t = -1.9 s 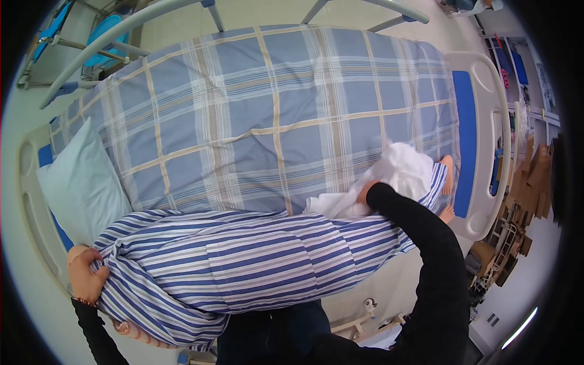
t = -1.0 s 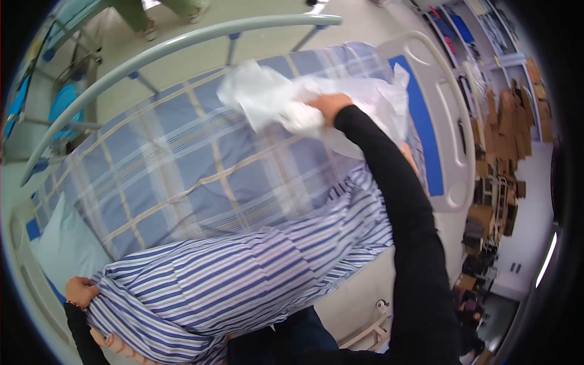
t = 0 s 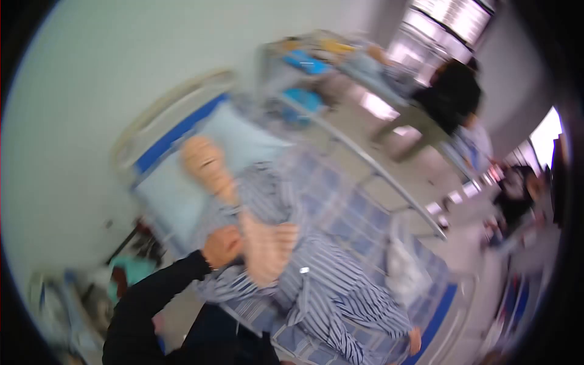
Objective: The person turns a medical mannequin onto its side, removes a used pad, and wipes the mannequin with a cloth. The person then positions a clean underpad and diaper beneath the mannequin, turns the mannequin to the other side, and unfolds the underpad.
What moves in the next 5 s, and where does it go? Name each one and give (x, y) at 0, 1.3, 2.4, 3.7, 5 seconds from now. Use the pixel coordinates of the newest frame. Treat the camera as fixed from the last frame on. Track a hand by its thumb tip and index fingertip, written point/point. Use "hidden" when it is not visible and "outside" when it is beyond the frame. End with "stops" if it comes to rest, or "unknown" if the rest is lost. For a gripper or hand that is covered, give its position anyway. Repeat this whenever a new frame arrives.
medical mannequin in striped pajamas: (297, 260) (285, 254) (285, 254) (285, 254) (297, 266)
reddish-brown towel: hidden (109, 290) (121, 357) (266, 331) (356, 324)
left hand: (250, 233)/(245, 233) (115, 290)/(107, 284) (87, 351)/(97, 345) (279, 321)/(288, 317) (332, 255)/(327, 254)
right hand: (285, 364)/(292, 357) (157, 338)/(160, 318) (170, 346)/(160, 336) (264, 345)/(292, 325) (349, 324)/(351, 317)

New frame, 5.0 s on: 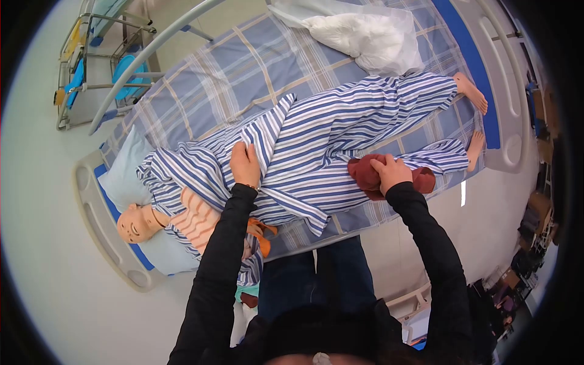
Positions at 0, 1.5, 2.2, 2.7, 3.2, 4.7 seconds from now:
medical mannequin in striped pajamas: (269, 169) (265, 164) (272, 162) (280, 158) (287, 161) (258, 167)
reddish-brown towel: (383, 175) (303, 166) (360, 151) (475, 171) (474, 120) (474, 120)
left hand: (251, 145)/(246, 152) (251, 146)/(246, 153) (252, 146)/(248, 154) (336, 181)/(338, 172) (336, 192)/(335, 181) (312, 211)/(319, 205)
right hand: (378, 175)/(370, 165) (305, 174)/(293, 170) (358, 152)/(356, 150) (485, 190)/(490, 178) (460, 130)/(465, 129) (395, 72)/(393, 63)

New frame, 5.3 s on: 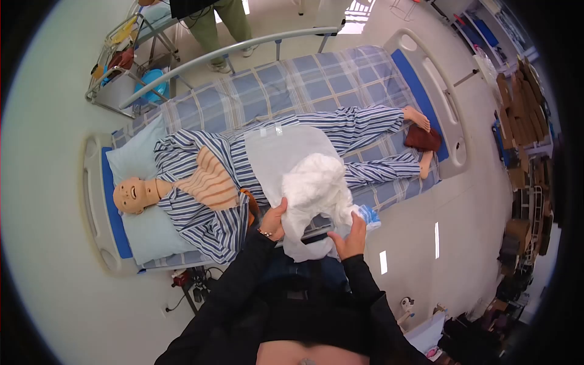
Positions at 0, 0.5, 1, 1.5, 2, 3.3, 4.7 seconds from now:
medical mannequin in striped pajamas: (239, 169) (239, 169) (239, 169) (239, 169) (239, 169) (239, 169) (265, 175)
white adult diaper: (310, 187) (243, 218) (254, 204) (312, 190) (336, 223) (399, 93) (382, 89)
left hand: (285, 198)/(297, 195) (207, 236)/(230, 224) (163, 242)/(196, 213) (194, 188)/(226, 173) (325, 229)/(338, 225) (302, 90)/(317, 93) (370, 169)/(361, 159)
right hand: (332, 233)/(352, 216) (291, 225)/(316, 200) (310, 241)/(305, 218) (397, 250)/(390, 235) (358, 289)/(347, 276) (476, 73)/(461, 63) (407, 162)/(407, 174)

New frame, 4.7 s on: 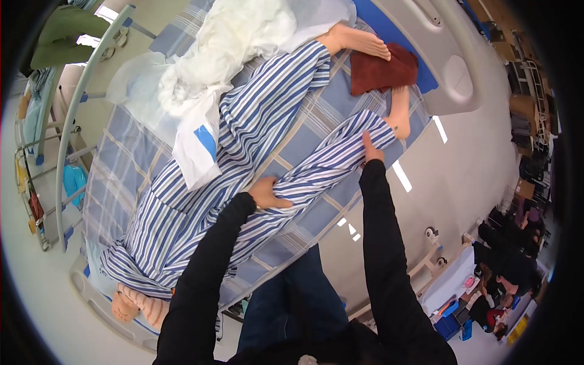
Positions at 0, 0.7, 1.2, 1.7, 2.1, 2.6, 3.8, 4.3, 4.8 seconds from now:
medical mannequin in striped pajamas: (196, 224) (200, 217) (188, 211) (209, 202) (202, 208) (190, 212) (164, 266) (144, 296) (139, 304)
left hand: (291, 205)/(278, 179) (331, 188)/(313, 150) (285, 125)/(280, 126) (289, 196)/(275, 177) (302, 234)/(278, 203) (296, 203)/(270, 179) (209, 252)/(205, 249) (170, 329)/(159, 323) (228, 335)/(225, 330)
right hand: (363, 136)/(372, 147) (376, 113)/(396, 108) (359, 135)/(363, 131) (342, 116)/(361, 127) (350, 118)/(339, 113) (332, 104)/(329, 105) (246, 192)/(245, 181) (169, 289)/(171, 284) (149, 298)/(135, 277)

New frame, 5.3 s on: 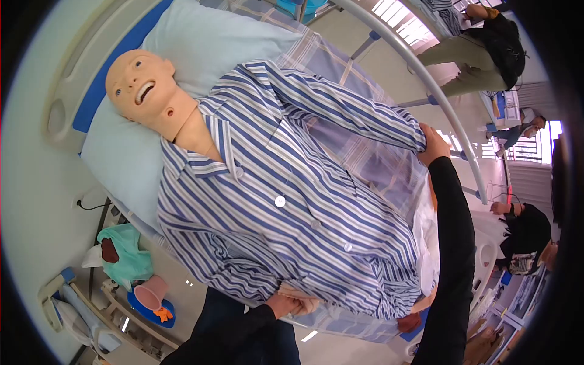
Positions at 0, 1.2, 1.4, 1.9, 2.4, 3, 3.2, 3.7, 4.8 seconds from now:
medical mannequin in striped pajamas: (324, 228) (320, 219) (321, 214) (321, 225) (372, 252) (392, 274) (394, 270) (388, 264) (406, 270)
left hand: (295, 305)/(294, 302) (293, 273)/(299, 264) (301, 275)/(302, 273) (310, 276)/(308, 277) (355, 309)/(356, 300) (421, 282)/(431, 266) (422, 282)/(430, 266) (432, 262)/(443, 252) (397, 303)/(403, 301)
right hand: (422, 151)/(421, 126) (367, 185)/(371, 186) (375, 185)/(377, 185) (392, 212)/(394, 202) (378, 322)/(364, 320) (401, 303)/(394, 302) (399, 303)/(393, 302) (413, 297)/(410, 290) (415, 304)/(414, 306)

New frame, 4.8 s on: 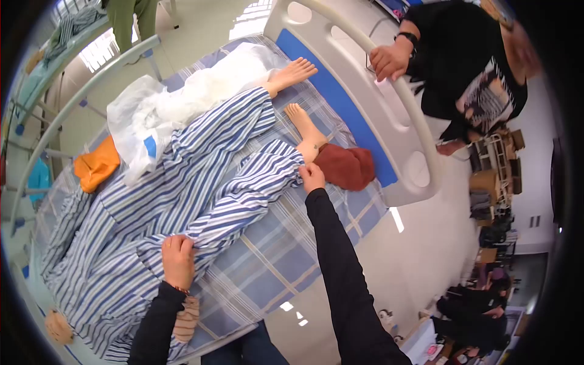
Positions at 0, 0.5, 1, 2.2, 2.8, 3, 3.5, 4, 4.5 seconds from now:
medical mannequin in striped pajamas: (151, 224) (122, 257) (154, 230) (109, 259) (143, 240) (129, 255) (122, 247) (107, 242) (99, 273)
white adult diaper: (187, 99) (187, 99) (187, 99) (176, 106) (178, 115) (166, 112) (186, 107) stops
left hand: (194, 251)/(192, 244) (188, 252)/(179, 244) (259, 223)/(234, 188) (136, 159)/(126, 144) (137, 166)/(127, 165) (116, 164)/(108, 160) (175, 125)/(179, 136) (148, 126)/(161, 136) (101, 139)/(106, 164)
right hand: (305, 166)/(310, 168) (338, 140)/(343, 141) (329, 198)/(325, 203) (284, 151)/(279, 135) (261, 113)/(245, 95) (261, 112)/(246, 96) (286, 123)/(273, 102) (292, 145)/(279, 121) (226, 277)/(228, 244)

